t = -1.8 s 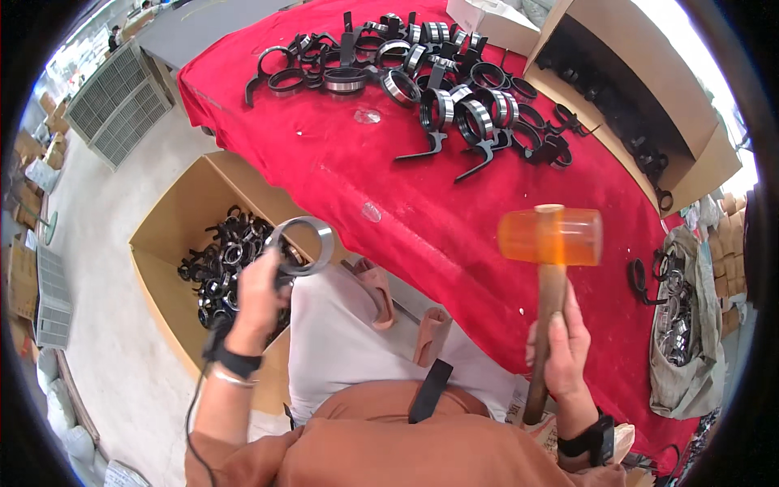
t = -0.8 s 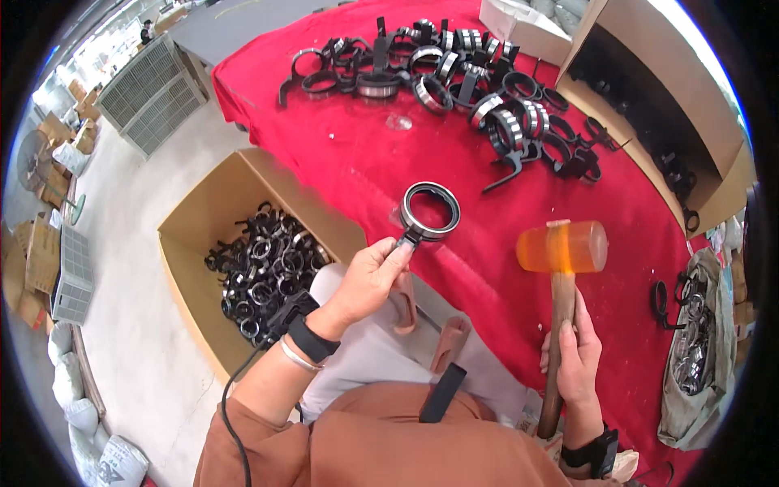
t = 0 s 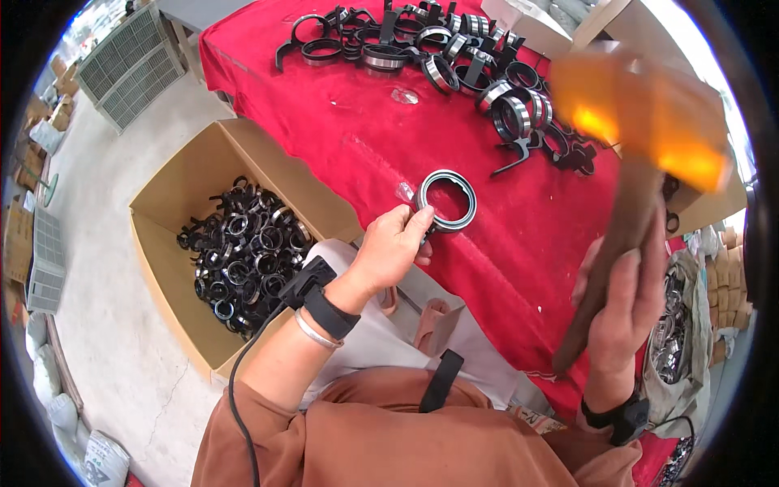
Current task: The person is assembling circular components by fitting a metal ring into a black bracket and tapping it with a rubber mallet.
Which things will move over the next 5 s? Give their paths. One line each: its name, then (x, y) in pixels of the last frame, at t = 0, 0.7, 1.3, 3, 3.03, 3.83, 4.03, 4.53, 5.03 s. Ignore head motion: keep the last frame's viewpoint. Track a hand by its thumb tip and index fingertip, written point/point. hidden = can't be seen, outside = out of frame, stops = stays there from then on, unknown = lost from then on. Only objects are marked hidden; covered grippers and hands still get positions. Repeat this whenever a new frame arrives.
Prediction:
orange rubber mallet with wooden handle: (635, 177) (481, 183) (509, 172) (602, 151) (603, 158) (544, 262) (576, 267) (569, 259) (571, 261)
black bracket with metal ring: (446, 202) (452, 205) (449, 206) (440, 209) (439, 209) (425, 207) (297, 218) hidden hidden
black bracket with metal ring: (309, 32) (309, 32) (309, 32) (309, 32) (309, 32) (309, 32) (309, 32) (309, 32) (356, 24)
left hand: (430, 209)/(422, 237) (434, 206)/(433, 232) (427, 207)/(421, 232) (416, 209)/(408, 235) (417, 209)/(409, 234) (391, 210)/(386, 230) (273, 228)/(279, 237) (300, 67)/(277, 47) (360, 63)/(339, 49)
right hand: (602, 250)/(623, 189) (506, 226)/(503, 177) (527, 219)/(523, 177) (614, 198)/(605, 154) (596, 213)/(591, 170) (552, 307)/(554, 267) (578, 307)/(582, 276) (580, 296)/(577, 273) (578, 294)/(570, 273)

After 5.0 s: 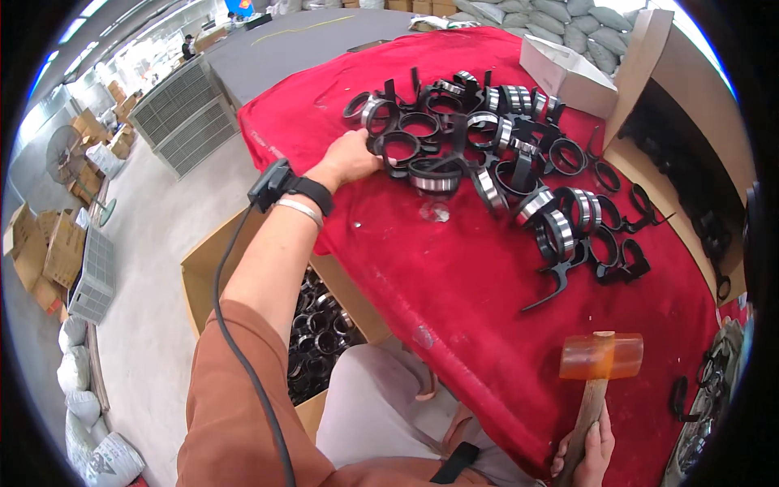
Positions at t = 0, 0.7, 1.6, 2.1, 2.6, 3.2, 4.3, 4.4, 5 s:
orange rubber mallet with wooden handle: (596, 384) (593, 382) (592, 383) (651, 369) (554, 364) (567, 340) (596, 314) (596, 314) (578, 309)
black bracket with metal ring: hidden hidden (473, 81) (560, 322) (543, 452) (548, 415) hidden hidden (560, 413)
black bracket with metal ring: (380, 117) (440, 129) stops
left hand: (389, 162)/(368, 142) (404, 134)/(390, 136) (476, 95)/(466, 107) (528, 337)/(531, 323) (534, 438)/(549, 429) (449, 457)/(444, 427) (289, 332)/(309, 333) (279, 326)/(299, 330) (257, 293)/(265, 298)
right hand: (594, 422)/(595, 393) (592, 421)/(595, 393) (591, 423)/(592, 391) (612, 424)/(611, 398) (537, 439)/(542, 407) (536, 387)/(548, 370) (563, 397)/(578, 377) (565, 395)/(579, 375) (549, 394)/(561, 369)

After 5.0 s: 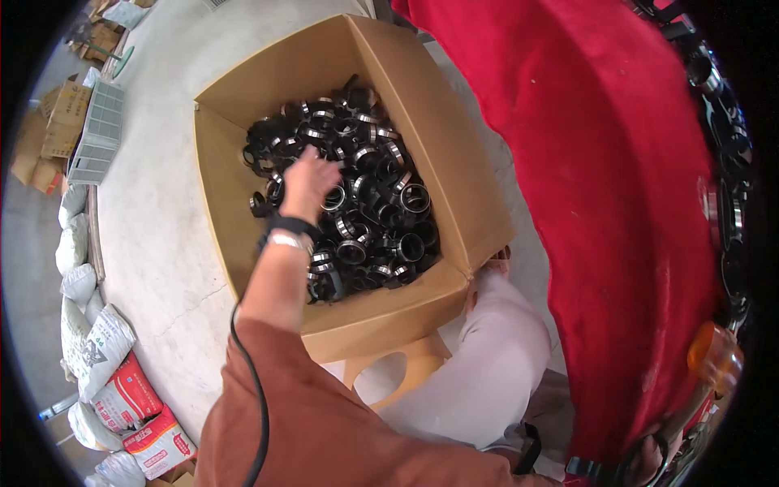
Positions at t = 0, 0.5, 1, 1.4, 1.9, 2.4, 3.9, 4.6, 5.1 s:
orange rubber mallet with wooden handle: (706, 380) (688, 396) (674, 450) hidden hidden hidden hidden (626, 465) (653, 463)
black bracket with metal ring: (645, 460) (642, 437) (643, 416) (649, 409) (648, 407) (641, 420) (639, 420) (644, 418) (361, 221)
left hand: (312, 144)/(322, 153) (568, 485)/(597, 461) (608, 436)/(591, 440) (620, 421)/(603, 426) (633, 414)/(608, 417) (631, 419)/(612, 429) (634, 415)/(611, 425) (631, 418)/(608, 427) (375, 227)/(347, 189)
right hand: (649, 439)/(663, 417) (652, 413)/(657, 410) (645, 465)/(648, 453) unknown

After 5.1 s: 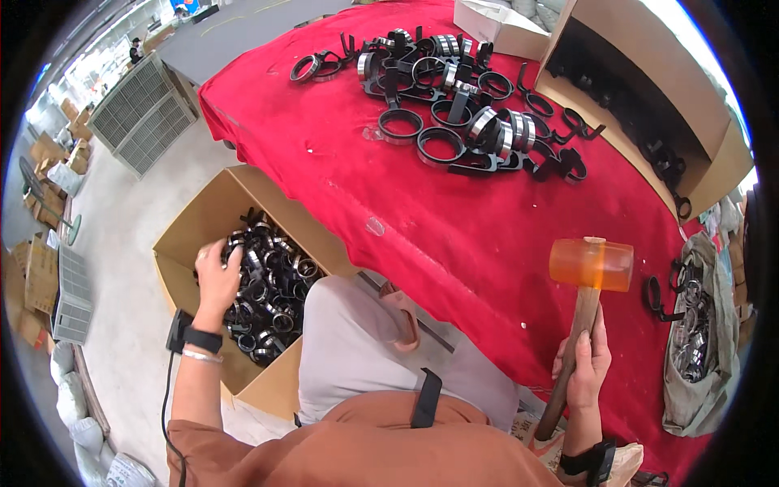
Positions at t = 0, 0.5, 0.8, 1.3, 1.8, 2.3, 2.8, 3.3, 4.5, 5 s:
orange rubber mallet with wooden handle: (588, 298) (579, 300) (582, 298) (581, 295) (566, 293) (505, 316) (512, 216) (463, 245) (623, 251) (586, 315)
black bracket with metal ring: (400, 124) (400, 124) (396, 135) (460, 265) (443, 253) (459, 246) (455, 257) (458, 259) (447, 257) (333, 274)
left hand: (234, 251)/(224, 244) (406, 72)/(387, 70) (363, 101)/(359, 99) (424, 302)/(422, 303) (414, 289)/(423, 307) (429, 276)/(436, 297) (439, 259)/(437, 287) (440, 261)/(438, 284) (420, 252)/(430, 278) (300, 271)/(317, 286)
right hand: (585, 335)/(596, 304) (578, 335)/(586, 306) (583, 332)/(593, 304) (578, 331)/(590, 303) (561, 340)/(578, 298) (523, 363)/(543, 322) (526, 268)/(531, 218) (502, 283)/(502, 230) (606, 322)/(620, 269) (582, 359)/(595, 324)

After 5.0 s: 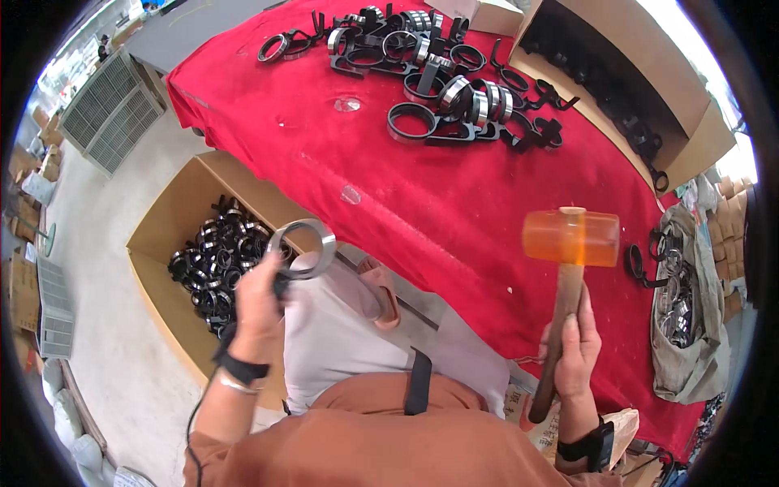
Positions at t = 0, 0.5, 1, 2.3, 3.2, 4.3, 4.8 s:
orange rubber mallet with wooden handle: (570, 274) (566, 264) (569, 262) (613, 178) (538, 188) (532, 278) (576, 270)
black bracket with metal ring: (411, 122) (411, 122) (418, 123) (433, 232) (434, 234) (441, 227) (211, 248)
left hand: (267, 250)/(286, 264) (385, 121)/(366, 105) (362, 104)/(370, 101) (417, 236)/(418, 262) (415, 233)/(416, 258) (407, 224)/(422, 250) (197, 254)/(210, 269)
right hand: (571, 318)/(580, 282) (572, 302)/(574, 272) (575, 300)/(579, 270) (576, 272)/(591, 208) (555, 231)/(550, 194) (536, 328)/(549, 284) (577, 311)/(581, 279)

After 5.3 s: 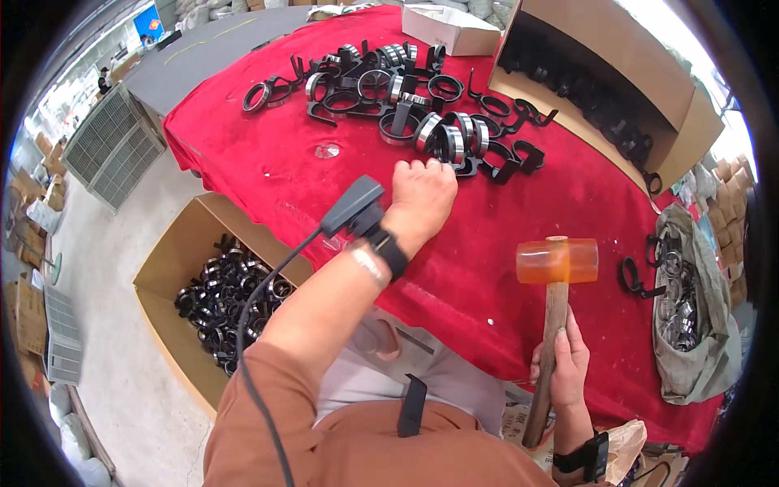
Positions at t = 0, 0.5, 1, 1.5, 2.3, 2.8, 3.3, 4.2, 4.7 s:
orange rubber mallet with wooden handle: (556, 295) (543, 292) (488, 291) (433, 221) (472, 245) (455, 238) (455, 234) (489, 306) (552, 287)
black bracket with metal ring: (448, 145) (402, 263) (401, 258) (403, 268) (401, 273) (404, 271) (405, 271) (375, 279) hidden
left hand: (448, 194)/(437, 181) (383, 285)/(387, 305) (393, 288)/(398, 303) (399, 270)/(402, 291) (394, 271)/(399, 290) (392, 270)/(397, 291) (388, 270)/(393, 291) (351, 282)/(359, 293) (268, 229)/(268, 221)
right hand: (563, 332)/(564, 304) (546, 336)/(554, 300) (506, 351)/(514, 302) (464, 261)/(462, 218) (486, 284)/(490, 247) (485, 279)/(480, 242) (478, 279)/(474, 243) (501, 360)/(508, 320) (561, 327)/(561, 298)

